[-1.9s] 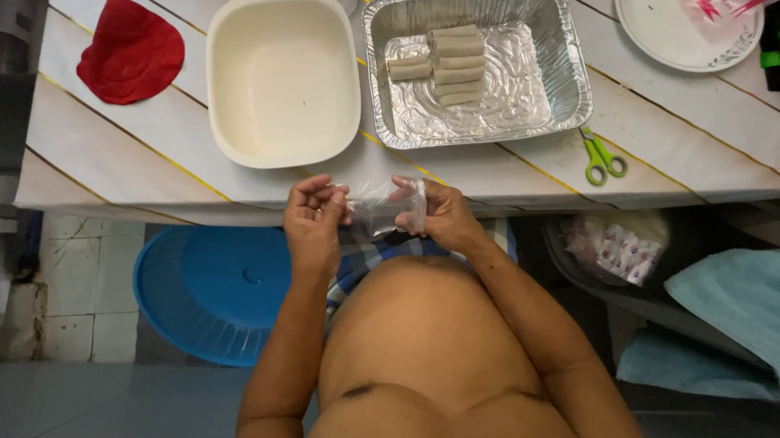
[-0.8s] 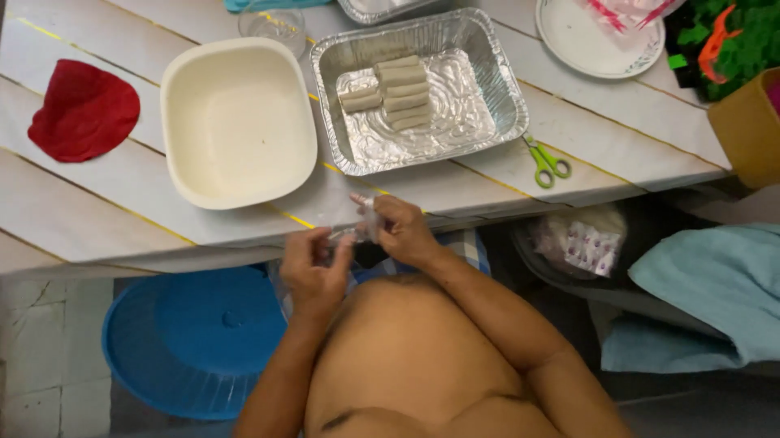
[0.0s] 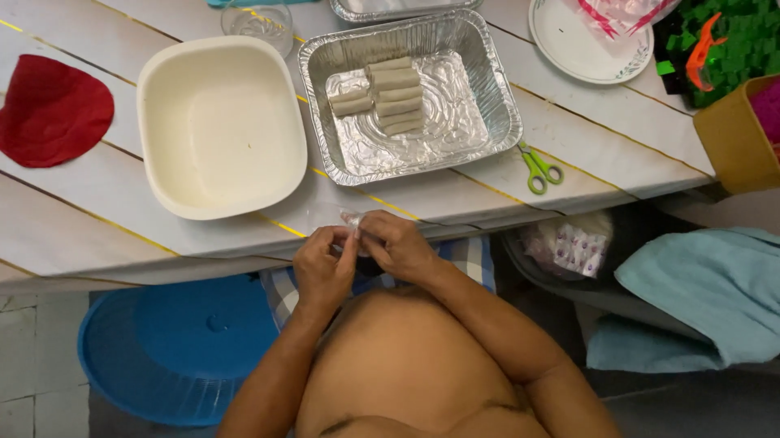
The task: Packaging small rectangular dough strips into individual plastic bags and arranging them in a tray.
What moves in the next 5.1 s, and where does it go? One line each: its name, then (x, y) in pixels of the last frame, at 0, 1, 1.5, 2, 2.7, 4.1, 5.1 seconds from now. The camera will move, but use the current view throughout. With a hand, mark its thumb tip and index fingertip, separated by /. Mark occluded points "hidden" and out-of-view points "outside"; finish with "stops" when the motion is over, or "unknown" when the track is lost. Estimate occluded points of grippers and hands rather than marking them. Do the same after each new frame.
small clear plastic bag: (338, 217) (333, 190) (330, 188) (335, 195) (361, 210) (355, 217) (342, 210)
pale rolled dough strip: hidden (393, 76) (391, 79) (407, 86) (400, 231) (373, 223) (371, 214)
left hand: (356, 233)/(350, 238) (337, 201)/(336, 206) (335, 197)/(334, 205) (340, 202)/(337, 206) (374, 217)/(365, 213) (375, 244)/(360, 223) (361, 246)/(345, 236)
right hand: (359, 237)/(357, 234) (401, 84)/(397, 65) (398, 86)/(406, 80) (417, 79)/(413, 73) (410, 235)/(404, 208) (382, 233)/(377, 219) (377, 224)/(381, 212)

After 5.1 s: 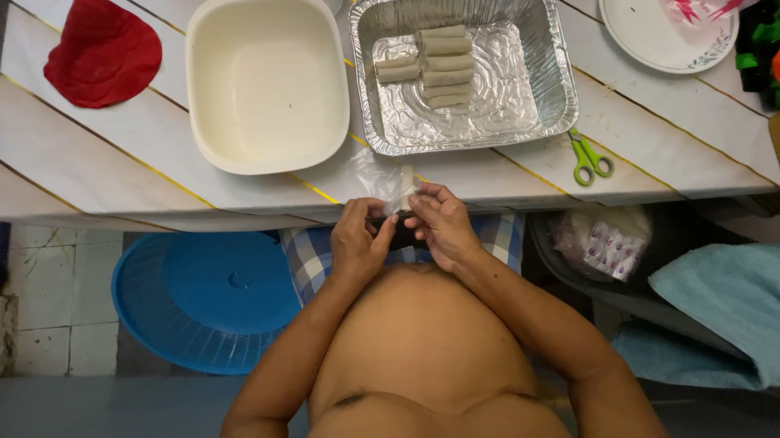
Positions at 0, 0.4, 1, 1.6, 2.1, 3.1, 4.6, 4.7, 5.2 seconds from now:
small clear plastic bag: (379, 181) (375, 184) (374, 184) (366, 190) (361, 193) (367, 195) (381, 198) (382, 196) (388, 198)
pale rolled dough strip: (407, 189) (398, 190) (392, 193) (381, 193) (376, 196) (380, 196) (390, 201) stops
left hand: (395, 219)/(380, 208) (396, 225)/(390, 220) (400, 233)/(396, 229) (393, 233)/(389, 229) (393, 234)/(391, 230) (400, 231)/(396, 227) (361, 208)/(364, 213) (359, 208)/(362, 215) (367, 210)/(371, 214)
right hand: (413, 199)/(417, 188) (408, 205)/(414, 179) (398, 205)/(414, 172) (390, 210)/(398, 187) (388, 212)/(402, 193) (408, 199)/(395, 182) (418, 176)/(411, 163) (424, 175)/(419, 163) (439, 185)/(435, 191)

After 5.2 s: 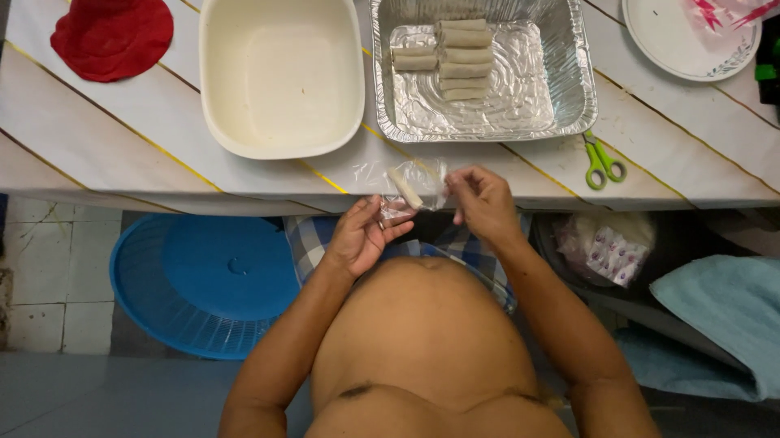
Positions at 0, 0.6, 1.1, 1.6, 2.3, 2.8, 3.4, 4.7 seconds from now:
small clear plastic bag: (400, 186) (397, 186) (401, 183) (389, 180) (382, 175) (382, 177) (392, 180) (402, 201)
pale rolled dough strip: (405, 187) (405, 187) (397, 188) (384, 179) (373, 174) (374, 176) (383, 170) (388, 201)
left hand: (378, 198)/(381, 202) (372, 201)/(374, 207) (369, 203)/(372, 209) (395, 222)/(384, 207) (399, 211)/(396, 206) (398, 216)/(398, 214) (400, 220)/(398, 217) (371, 204)/(378, 213)
right hand: (454, 176)/(449, 182) (422, 202)/(429, 203) (427, 191)/(431, 200) (411, 197)/(410, 203) (399, 196)/(391, 200) (409, 190)/(396, 197) (406, 198)/(397, 188) (405, 195)/(407, 205)

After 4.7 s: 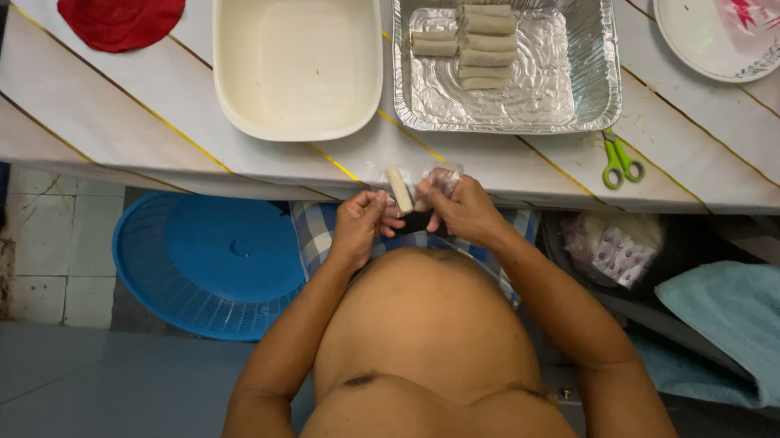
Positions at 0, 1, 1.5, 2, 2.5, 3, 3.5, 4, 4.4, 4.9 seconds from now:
small clear plastic bag: (414, 191) (414, 195) (414, 200) (412, 201) (405, 193) (412, 161) (412, 157) (410, 151) (411, 142) (411, 142)
pale rolled dough strip: (400, 191) (397, 198) (394, 198) (394, 198) (377, 194) (369, 155) (378, 155) (378, 149) stops
left hand: (382, 193)/(388, 202) (374, 191)/(391, 194) (370, 192)/(390, 189) (373, 195)/(395, 189) (386, 199)/(383, 191) (383, 168)/(363, 143) (391, 186)/(361, 133) (378, 170)/(365, 138) (382, 164)/(360, 131) (385, 164)/(362, 131)
right hand: (419, 186)/(421, 196) (416, 203)/(416, 207) (414, 229)/(412, 216) (409, 221)/(405, 218) (417, 211)/(416, 205) (459, 173)/(459, 154) (540, 56)/(545, 36) (516, 7)/outside (499, 3)/outside (507, 8)/outside

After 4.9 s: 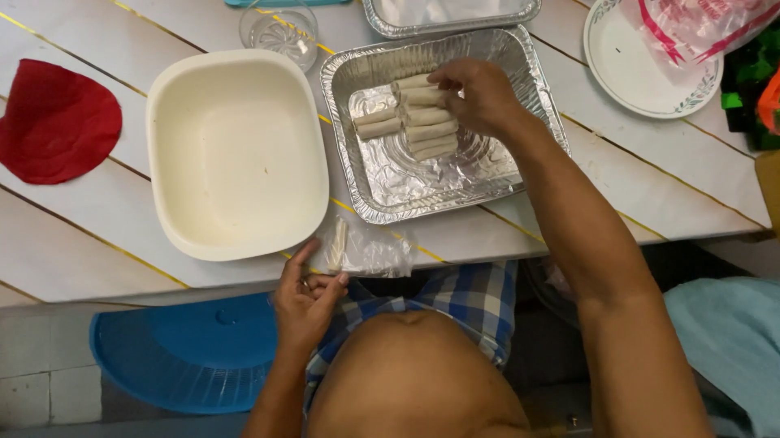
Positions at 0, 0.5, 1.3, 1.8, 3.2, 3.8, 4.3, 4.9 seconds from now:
pale rolled dough strip: (425, 96) (451, 102) (344, 277) (352, 253) (374, 303) (469, 276) (448, 268) (464, 255)
left hand: (343, 277)/(316, 242) (341, 279)/(316, 248) (325, 302)/(301, 275) (328, 309)/(306, 282) (333, 314)/(319, 291) (434, 266)/(406, 278) (422, 272)/(413, 276) (430, 258)/(408, 268)
right hand: (442, 101)/(431, 81) (466, 97)/(465, 83) (369, 287)/(358, 271) (360, 272)/(359, 251) (389, 322)/(388, 294) (480, 292)/(480, 265) (459, 282)/(457, 255) (476, 264)/(478, 239)

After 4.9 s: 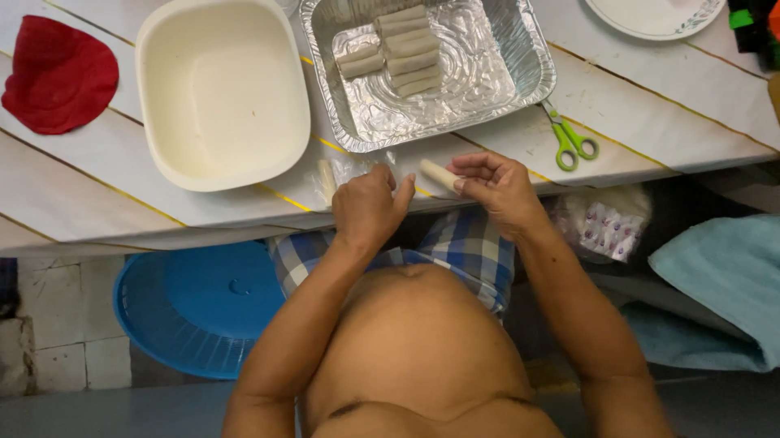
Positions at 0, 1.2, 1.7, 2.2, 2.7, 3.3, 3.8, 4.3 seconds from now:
small clear plastic bag: (358, 173) (353, 181) (350, 181) (347, 185) (342, 190) (352, 190) (365, 186) (362, 187)
pale rolled dough strip: (442, 176) (377, 180) (366, 180) (354, 187) (345, 191) (357, 191) (364, 188) (366, 189)
left hand: (407, 178)/(386, 190) (391, 208)/(382, 215) (388, 206)/(377, 216) (390, 219)/(378, 227) (386, 229)/(378, 237) (370, 224)/(364, 222) (312, 202)/(309, 217) (330, 214)/(313, 204)
right hand: (454, 184)/(456, 161) (393, 192)/(400, 173) (390, 201)/(394, 181) (372, 204)/(383, 158) (357, 208)/(361, 188) (388, 180)/(387, 170) (425, 173)/(427, 176) (387, 209)/(386, 198)

